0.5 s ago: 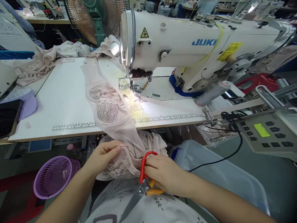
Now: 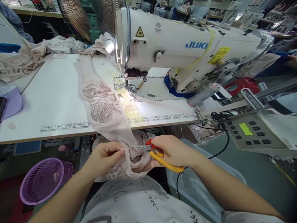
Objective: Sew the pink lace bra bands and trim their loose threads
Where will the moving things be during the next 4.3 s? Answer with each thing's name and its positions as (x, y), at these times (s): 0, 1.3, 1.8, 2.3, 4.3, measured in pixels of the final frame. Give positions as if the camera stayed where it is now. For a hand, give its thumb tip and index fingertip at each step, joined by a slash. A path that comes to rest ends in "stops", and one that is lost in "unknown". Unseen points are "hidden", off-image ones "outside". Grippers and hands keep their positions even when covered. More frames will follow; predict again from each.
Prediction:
scissors with red and yellow handles: (153, 150) (145, 176) (203, 179) (173, 141) (129, 174)
pink lace bra: (129, 162) (126, 159) (82, 187) (128, 160) (128, 160)
pink lace bra: (100, 104) (100, 104) (100, 104) (97, 107) (128, 162)
right hand: (149, 164)/(161, 153) (145, 188)/(150, 176) (176, 190)/(186, 186) (171, 144)/(181, 148) (139, 176)/(140, 171)

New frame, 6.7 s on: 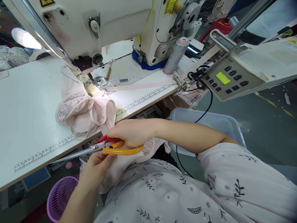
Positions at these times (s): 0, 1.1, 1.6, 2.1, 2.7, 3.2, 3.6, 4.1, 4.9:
scissors with red and yellow handles: (104, 147) (130, 158) (128, 152) (136, 146) (150, 128) (139, 147) (132, 161) (142, 161) (131, 141)
pink lace bra: (123, 161) (111, 168) (115, 165) (104, 164) (122, 158) (127, 159) (117, 170) (111, 175) (122, 169)
left hand: (115, 151)/(118, 151) (110, 152)/(110, 162) (112, 157)/(117, 158) (122, 156)/(127, 160) (112, 159)/(116, 158) (115, 165)/(117, 170) (102, 173)/(113, 169) (92, 173)/(100, 163) (115, 154)/(113, 139)
right hand: (117, 150)/(119, 143) (126, 174)/(140, 163) (127, 176)/(139, 153) (128, 159)/(129, 148) (143, 138)/(143, 134) unknown

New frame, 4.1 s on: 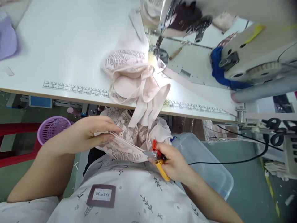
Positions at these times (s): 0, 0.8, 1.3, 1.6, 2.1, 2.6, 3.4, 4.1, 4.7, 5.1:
scissors with red and yellow handles: (157, 157) (181, 139) (170, 136) (159, 152) (154, 150) (157, 154) (156, 150) (159, 151) (168, 154) (168, 150)
pink lace bra: (124, 149) (154, 158) (142, 150) (135, 142) (133, 141) (131, 139) (129, 141) (137, 146) (140, 149) (137, 148)
left hand: (112, 137)/(124, 133) (151, 138)/(163, 124) (141, 128)/(138, 129) (134, 120)/(129, 120) (129, 121)/(124, 119) (125, 117)/(122, 117) (121, 123)/(119, 119) (123, 130)/(121, 128) (133, 132)/(126, 128) (134, 128)/(127, 130)
right hand: (153, 159)/(160, 161) (160, 137)/(169, 135) (156, 142)/(158, 131) (148, 165)/(154, 147) (151, 152)/(161, 153) (153, 151)/(153, 150) (151, 152)/(156, 152) (152, 157)/(164, 154) (155, 153)/(163, 153) (153, 150)/(154, 149)

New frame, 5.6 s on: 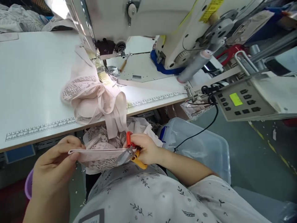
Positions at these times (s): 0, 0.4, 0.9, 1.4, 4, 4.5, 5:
scissors with red and yellow handles: (131, 153) (133, 154) (130, 151) (125, 151) (156, 140) (162, 136) (150, 95)
pink lace bra: (100, 159) (104, 161) (99, 157) (96, 154) (97, 164) (103, 164) (74, 124)
left hand: (80, 152)/(78, 150) (81, 156)/(83, 161) (76, 145)/(84, 145) (70, 149)/(75, 143) unknown
right hand: (126, 154)/(129, 152) (132, 150)/(138, 151) (126, 149)/(130, 151) (123, 153)/(126, 152) (147, 144)/(150, 143) (148, 142)/(150, 135) (143, 103)/(148, 103)

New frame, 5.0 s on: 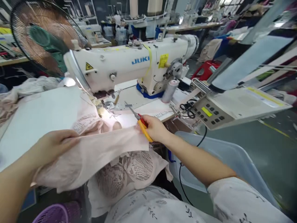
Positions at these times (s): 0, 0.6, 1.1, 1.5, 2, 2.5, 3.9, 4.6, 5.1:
scissors with red and yellow handles: (140, 121) (143, 104) (146, 104) stops
pink lace bra: (81, 158) (78, 154) (72, 166) (66, 179) (67, 181) outside (42, 129) (72, 143) (71, 142)
pink lace bra: (93, 124) (93, 124) (93, 124) (93, 124) (93, 124) (64, 139) hidden (37, 127) (37, 127)
left hand: (84, 138)/(83, 140) (83, 135)/(82, 139) (75, 149)/(74, 153) unknown
right hand: (136, 129)/(140, 128) (143, 108)/(145, 106) (88, 150)/(91, 142) (118, 145)/(115, 147) (131, 143)/(127, 145) (87, 156)/(85, 159) (108, 101)/(106, 103) (131, 132)/(128, 131) (130, 133)/(129, 134)

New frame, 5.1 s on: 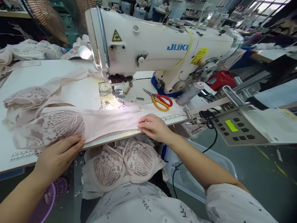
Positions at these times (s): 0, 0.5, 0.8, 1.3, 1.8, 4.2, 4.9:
pink lace bra: (74, 126) (76, 124) (77, 118) (83, 120) (84, 118) (90, 117) (90, 116)
left hand: (76, 148)/(88, 141) (80, 141)/(85, 137) (79, 135)/(82, 133) (81, 139)/(88, 136) (82, 139)/(90, 135) unknown
right hand: (140, 128)/(138, 129) (136, 126)/(135, 127) (135, 121)/(134, 123) (141, 122)/(141, 123) (142, 122)/(141, 123) (142, 119)/(139, 121) (142, 119)/(139, 120)

